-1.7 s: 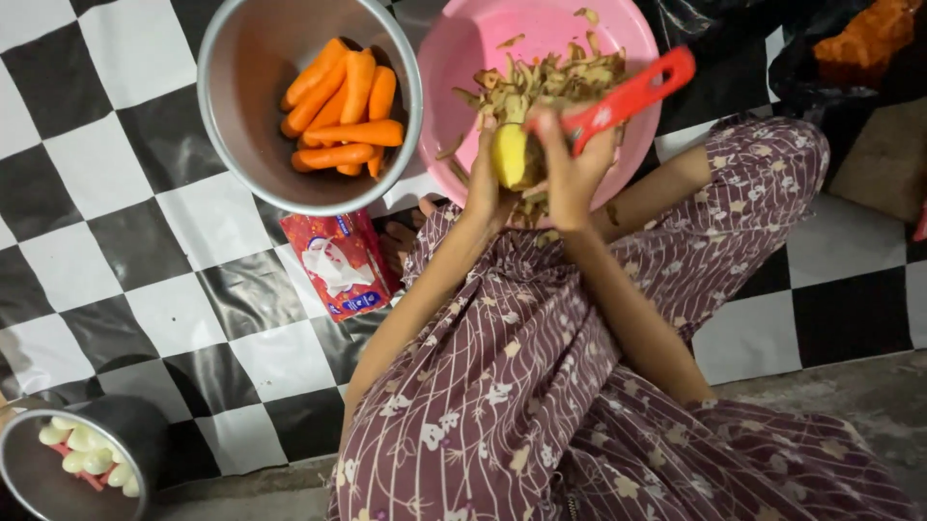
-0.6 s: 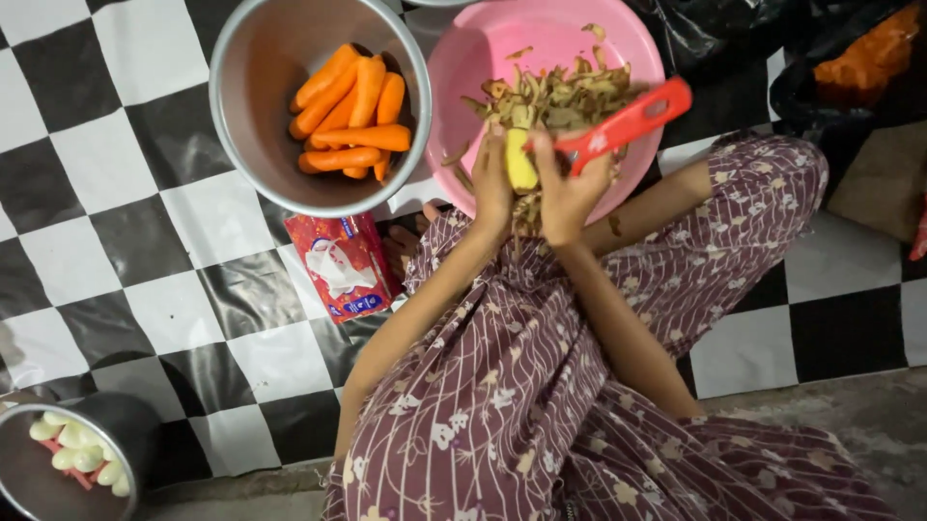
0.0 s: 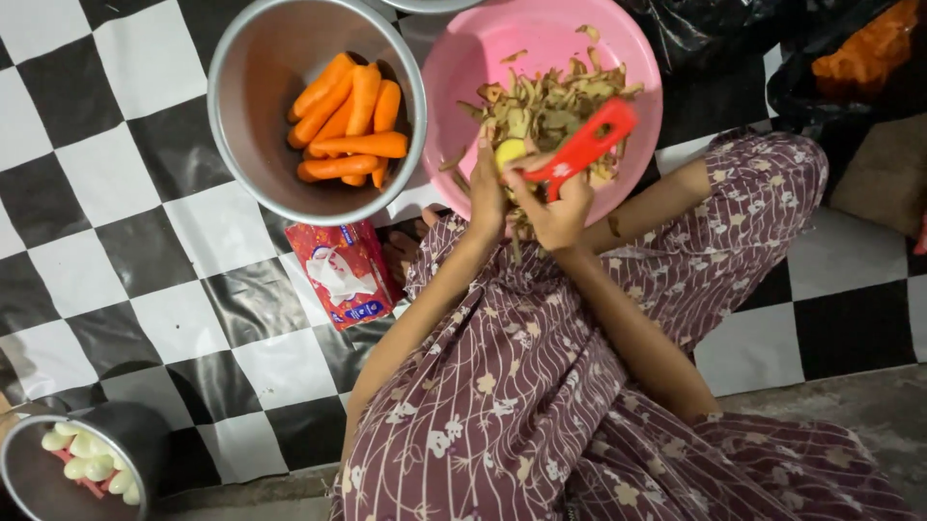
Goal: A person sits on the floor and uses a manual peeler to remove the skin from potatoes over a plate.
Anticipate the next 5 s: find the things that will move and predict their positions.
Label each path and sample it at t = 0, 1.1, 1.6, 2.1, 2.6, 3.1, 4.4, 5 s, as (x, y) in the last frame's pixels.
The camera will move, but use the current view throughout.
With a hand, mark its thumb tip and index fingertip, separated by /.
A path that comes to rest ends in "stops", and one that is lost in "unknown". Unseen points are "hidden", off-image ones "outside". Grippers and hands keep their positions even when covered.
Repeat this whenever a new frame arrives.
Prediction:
yellow potato: (511, 158) (506, 172) (504, 172) (526, 162) (541, 192) (526, 169) (506, 153) (520, 161)
red peeler: (582, 149) (588, 124) (576, 110) (628, 136) (648, 112) (612, 116) (601, 118) (650, 93)
left hand: (490, 123)/(520, 125) (490, 135)/(500, 150) (483, 144)/(496, 146) (549, 180)/(517, 136) (564, 233)/(537, 148) (553, 202)/(521, 139) (492, 125)/(495, 128) (472, 121)/(509, 122)
right hand: (504, 171)/(525, 168) (517, 141)/(541, 139) (509, 131)/(532, 127) (570, 136)/(588, 140) (561, 114)/(588, 120) (548, 153)/(569, 142) (513, 125)/(532, 132) (570, 92)/(594, 97)

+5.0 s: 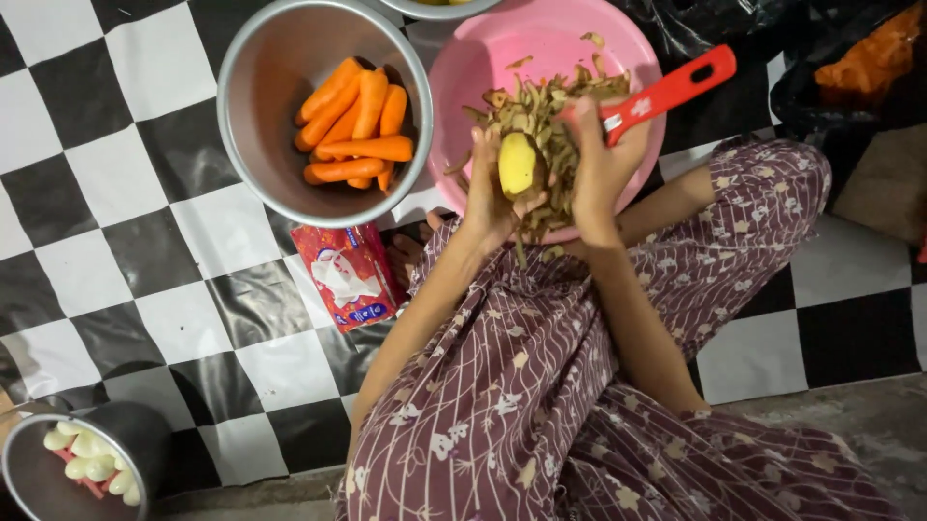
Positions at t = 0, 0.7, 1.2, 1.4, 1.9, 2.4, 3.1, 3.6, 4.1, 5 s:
yellow potato: (521, 165) (518, 173) (516, 184) (515, 187) (519, 194) (518, 195) (512, 181) (534, 179) (521, 164) (521, 180)
red peeler: (652, 100) (603, 112) (609, 127) (596, 142) (606, 154) (594, 142) (585, 143) (664, 92) (593, 139) (590, 132)
left hand: (474, 125)/(511, 126) (504, 132)/(505, 150) (496, 139)/(519, 155) (497, 148)/(524, 162) (517, 154)/(529, 156) (507, 144)/(528, 147) (517, 154)/(535, 152) (505, 138)/(555, 162) (496, 142)/(538, 141) (503, 145)/(524, 147)
right hand: (573, 97)/(597, 102) (528, 114)/(552, 121) (533, 133)/(556, 133) (539, 157)/(557, 155) (525, 154)/(547, 158) (518, 158)/(541, 159) (515, 155)/(536, 153) (597, 93)/(616, 89) (524, 155)/(546, 148) (531, 145)/(547, 142)

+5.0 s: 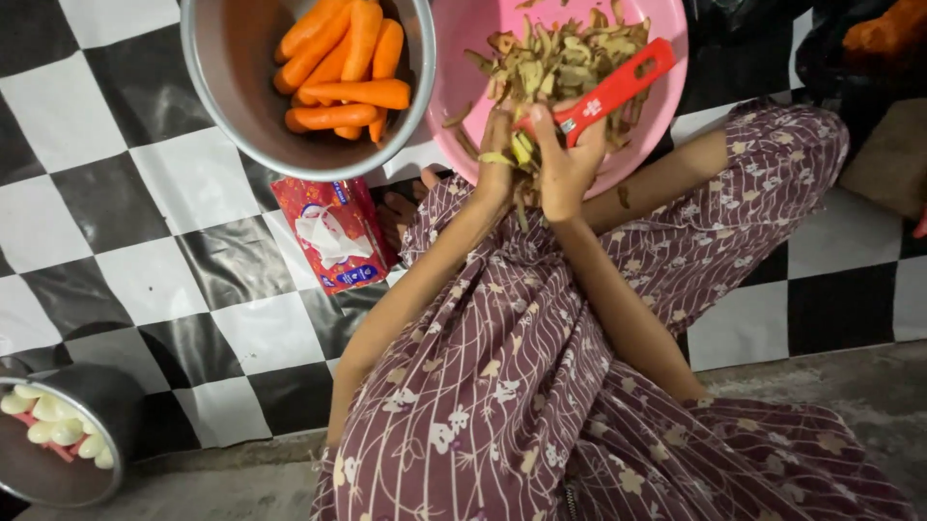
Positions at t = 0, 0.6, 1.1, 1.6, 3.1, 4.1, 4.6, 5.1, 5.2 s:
yellow potato: (523, 149) (522, 135) (530, 147) (516, 131) (528, 121) (531, 122) (526, 134) (518, 119) (516, 112)
red peeler: (603, 98) (636, 99) (626, 86) (608, 109) (647, 84) (664, 60) (619, 82) (622, 102) (595, 117)
left hand: (506, 110)/(527, 113) (490, 85)/(534, 109) (521, 100)/(537, 115) (496, 93)/(533, 115) (503, 95)/(531, 84) (508, 88)/(503, 89) (512, 109)/(518, 102) (495, 94)/(529, 86) (498, 96)/(498, 66)
right hand: (538, 110)/(555, 108) (561, 92)/(586, 94) (548, 84)/(576, 92) (533, 115)/(556, 118) (574, 84)/(586, 83) (581, 59)/(611, 58) (540, 76)/(569, 83) (550, 105)/(555, 105) (527, 126)/(546, 120)

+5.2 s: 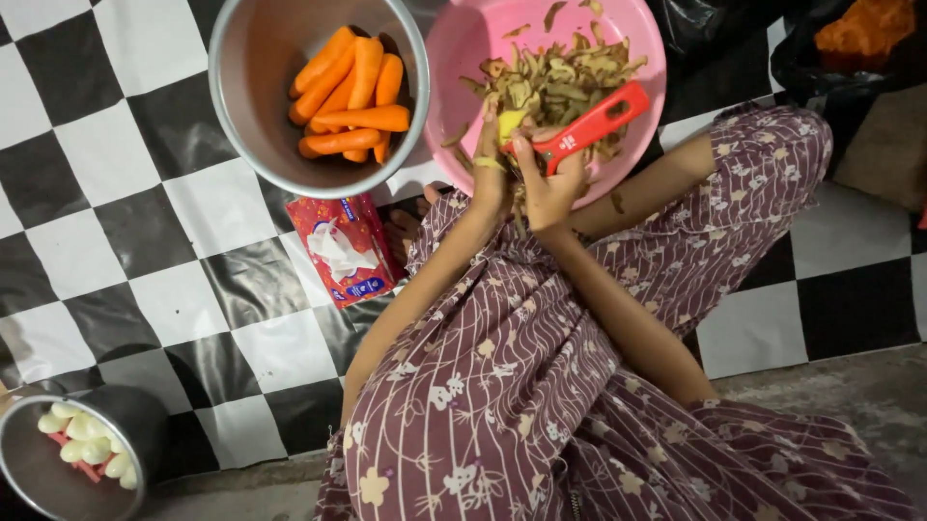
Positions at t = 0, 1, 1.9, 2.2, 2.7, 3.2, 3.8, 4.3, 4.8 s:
yellow potato: (511, 133) (515, 153) (513, 144) (512, 141) (521, 151) (525, 169) stops
red peeler: (582, 132) (597, 112) (594, 105) (592, 92) (655, 76) (611, 87) (617, 79) (605, 90) (588, 93)
left hand: (493, 119)/(493, 93) (499, 122)/(505, 118) (494, 115)/(506, 113) (486, 123)/(489, 101) (493, 123)/(513, 109) (505, 136)/(525, 131) (553, 192)/(531, 137) (555, 185)/(512, 115) (554, 178)/(523, 124)
right hand: (519, 144)/(537, 137) (524, 113)/(541, 121) (526, 111)/(544, 115) (534, 99)/(551, 97) (599, 73)/(606, 81) (546, 97)/(560, 92) (563, 111)/(578, 97) (549, 108)/(565, 94) (525, 126)/(540, 119)

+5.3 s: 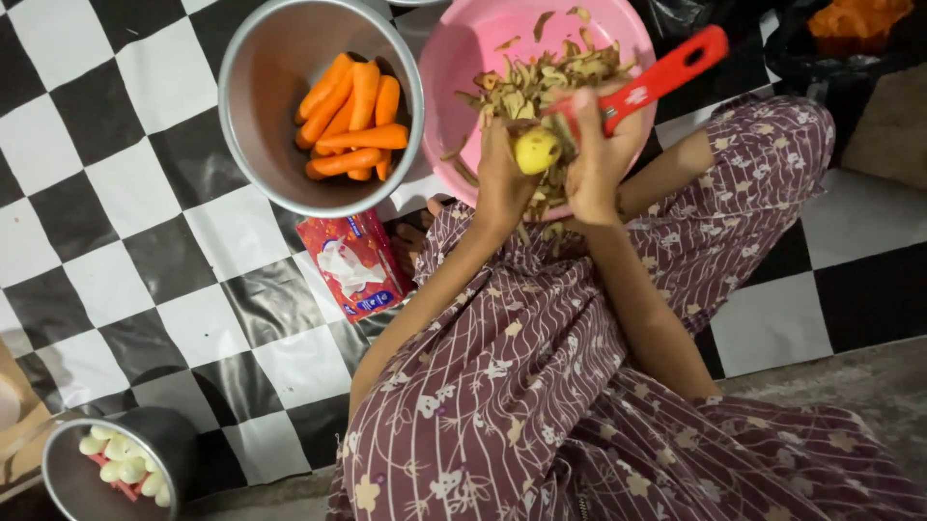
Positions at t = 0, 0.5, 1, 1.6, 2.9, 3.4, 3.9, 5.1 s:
yellow potato: (537, 151) (544, 157) (533, 149) (530, 151) (520, 178) (501, 169) (504, 178) (529, 184)
red peeler: (646, 88) (655, 78) (656, 81) (653, 105) (625, 128) (614, 108) (612, 108) (644, 104)
left hand: (546, 149)/(526, 127) (539, 147)/(529, 137) (529, 138)/(518, 122) (549, 162)/(519, 130) (539, 175)/(520, 157) (530, 179)/(492, 145) (540, 193)/(497, 153) (542, 192)/(523, 159)
right hand: (583, 93)/(635, 54) (597, 75)/(642, 47) (583, 85)/(600, 88) (568, 110)/(584, 112) (557, 121)/(576, 124) (538, 123)/(559, 121) (536, 151)/(556, 139) (582, 108)/(594, 113)

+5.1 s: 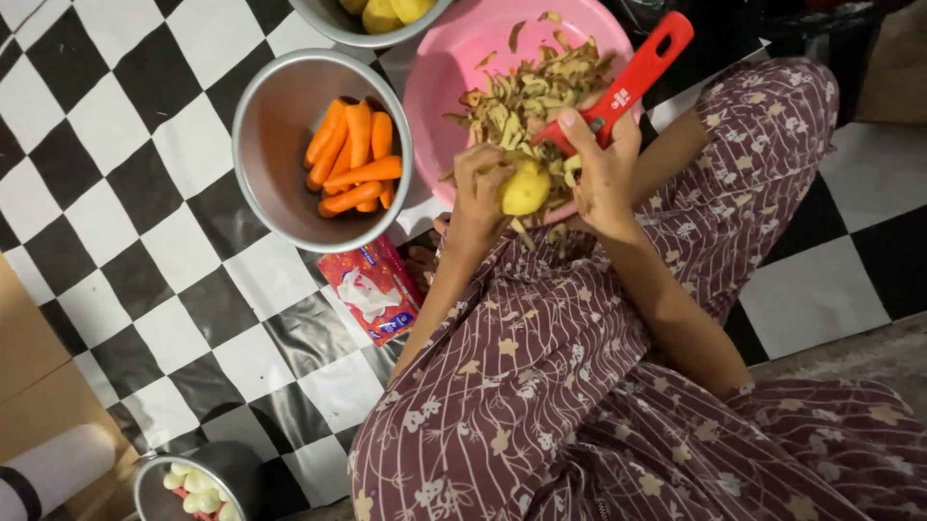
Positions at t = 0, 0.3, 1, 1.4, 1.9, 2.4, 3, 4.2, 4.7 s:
yellow potato: (524, 188) (521, 191) (536, 160) (539, 174) (526, 179) (522, 164) (506, 164) (501, 161) (492, 160)
red peeler: (623, 94) (619, 108) (605, 116) (585, 91) (549, 96) (618, 53) (548, 43) (583, 32) (527, 83)
left hand: (538, 194)/(515, 164) (536, 198)/(512, 170) (511, 136)/(482, 136) (570, 215)/(528, 117) (565, 188)/(523, 117) (545, 173)/(513, 135) (532, 175)/(493, 126) (526, 171)/(490, 129) (513, 170)/(476, 121)
right hand: (560, 108)/(575, 110) (537, 123)/(560, 121) (584, 120)/(570, 115) (551, 117)/(545, 99) (502, 151)/(515, 137) (568, 68)/(579, 57) (492, 72)/(512, 73) (546, 47)/(556, 38) (480, 118)/(495, 106)

